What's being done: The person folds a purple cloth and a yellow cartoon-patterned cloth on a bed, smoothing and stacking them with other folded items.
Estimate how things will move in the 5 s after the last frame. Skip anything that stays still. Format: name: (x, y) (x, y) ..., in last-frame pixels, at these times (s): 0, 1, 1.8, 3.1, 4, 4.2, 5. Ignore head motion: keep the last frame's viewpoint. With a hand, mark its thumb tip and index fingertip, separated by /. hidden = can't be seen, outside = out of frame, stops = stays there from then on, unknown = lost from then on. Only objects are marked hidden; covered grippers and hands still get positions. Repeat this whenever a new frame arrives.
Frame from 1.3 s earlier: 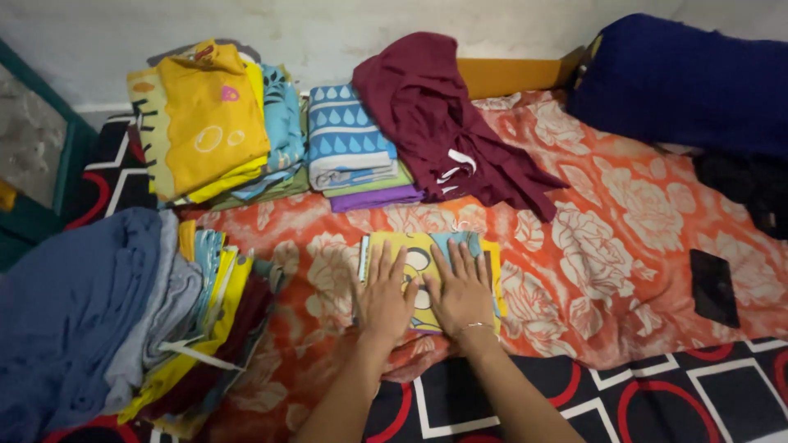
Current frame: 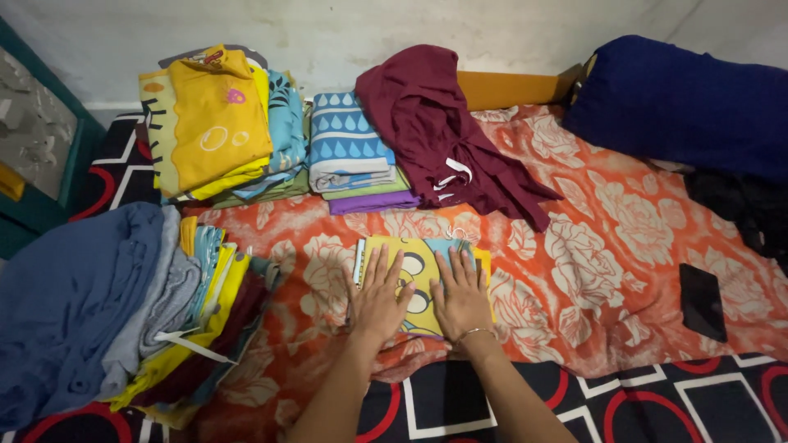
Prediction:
folded cloth stack with yellow cartoon-print top: (421, 287) (421, 287) (421, 287) (422, 283) (389, 293) (375, 287) (350, 284)
left hand: (414, 283)/(403, 251) (412, 279)/(411, 255) (405, 284)/(408, 254) (394, 274)/(374, 248) (368, 298)/(347, 290) (351, 296)/(327, 283) (330, 301)/(304, 292)
right hand: (434, 283)/(435, 253) (417, 276)/(411, 252) (423, 280)/(418, 255) (449, 263)/(483, 247) (410, 273)/(417, 247) (395, 264)/(404, 243) (360, 256)/(369, 235)

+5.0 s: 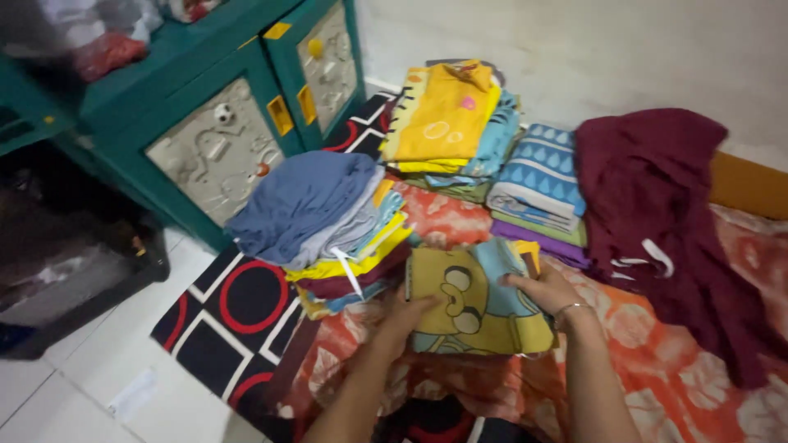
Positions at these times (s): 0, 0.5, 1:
folded cloth stack with yellow cartoon-print top: (475, 298) (496, 321) (500, 321)
left hand: (452, 300)/(434, 280) (435, 305)/(419, 282) (484, 318)/(481, 287)
right hand: (498, 279)/(516, 267) (528, 304)/(556, 301) (492, 311)/(499, 281)

